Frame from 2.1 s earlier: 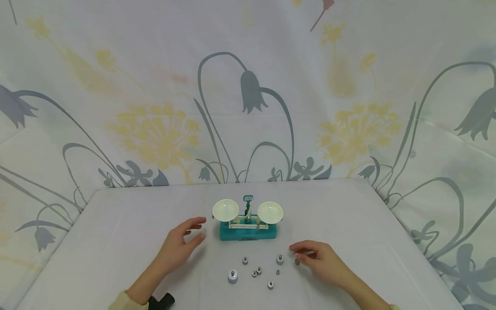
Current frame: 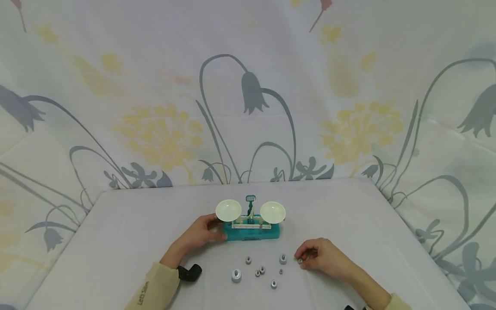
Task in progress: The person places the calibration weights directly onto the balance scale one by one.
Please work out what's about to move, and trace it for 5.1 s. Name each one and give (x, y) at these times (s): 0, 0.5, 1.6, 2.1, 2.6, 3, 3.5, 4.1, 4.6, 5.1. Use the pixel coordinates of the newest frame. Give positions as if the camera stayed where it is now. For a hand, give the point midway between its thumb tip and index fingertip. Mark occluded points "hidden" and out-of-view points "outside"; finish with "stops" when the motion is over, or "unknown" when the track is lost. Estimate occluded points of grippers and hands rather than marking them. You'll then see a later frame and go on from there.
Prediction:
small silver calibration weight: (300, 261) (299, 261) (296, 240) (291, 227) (285, 217) (281, 211) (273, 208) (267, 208) (265, 213) (266, 214)
right hand: (299, 260) (299, 260) (296, 240) (292, 228) (286, 218) (282, 213) (274, 209) (269, 209) stops

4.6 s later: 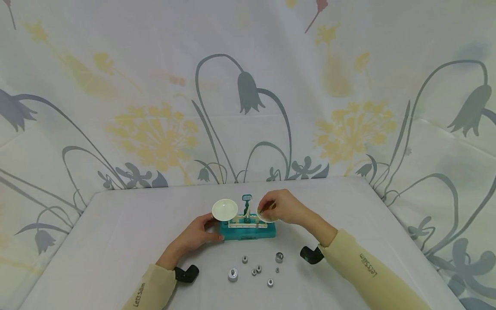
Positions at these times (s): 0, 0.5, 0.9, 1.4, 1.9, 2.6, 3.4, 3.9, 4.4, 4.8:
right hand: (263, 212) (266, 210) (272, 211) (283, 218) (286, 228) (284, 239) (278, 256) stops

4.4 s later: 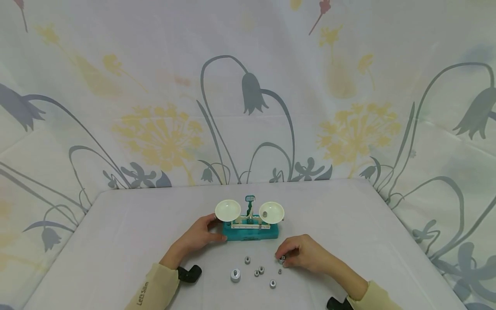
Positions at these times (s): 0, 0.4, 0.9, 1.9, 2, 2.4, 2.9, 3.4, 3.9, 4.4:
large silver calibration weight: (282, 258) (282, 258) (283, 254) (285, 243) (286, 242) (286, 236) (284, 228) (280, 221) (275, 213) (273, 209)
right hand: (281, 261) (281, 259) (281, 256) (283, 244) (284, 242) (285, 237) (282, 228) (278, 222) (275, 213) (273, 209)

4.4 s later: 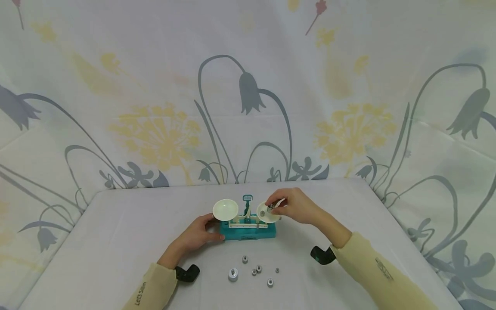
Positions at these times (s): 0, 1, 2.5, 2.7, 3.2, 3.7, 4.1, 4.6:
right hand: (271, 208) (268, 211) (272, 209) (273, 212) (276, 221) (275, 234) (271, 246) (270, 262)

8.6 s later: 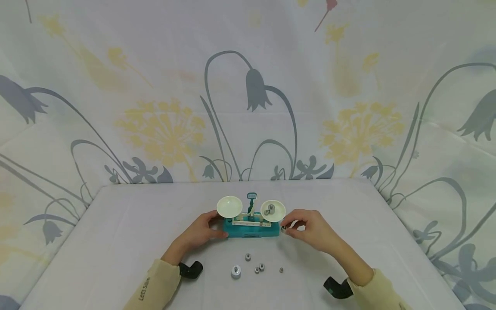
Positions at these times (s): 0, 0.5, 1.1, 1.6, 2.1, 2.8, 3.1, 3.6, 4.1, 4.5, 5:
medium silver calibration weight: (284, 228) (284, 214) (281, 207) (278, 211) (276, 213) stops
right hand: (284, 228) (284, 214) (281, 209) (278, 213) (277, 215) (278, 215) (279, 213) (281, 218) (277, 228) (270, 241) (266, 252)

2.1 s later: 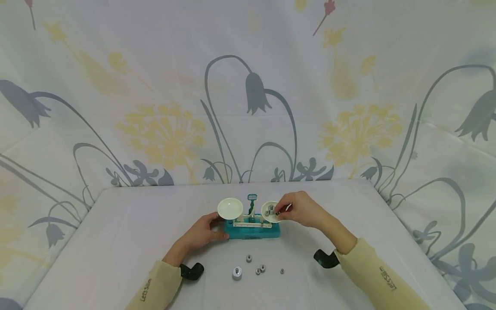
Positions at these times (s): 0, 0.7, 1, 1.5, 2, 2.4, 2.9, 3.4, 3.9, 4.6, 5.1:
right hand: (278, 216) (278, 216) (280, 214) (281, 219) (277, 229) (271, 242) (267, 253) (266, 264) (264, 268) stops

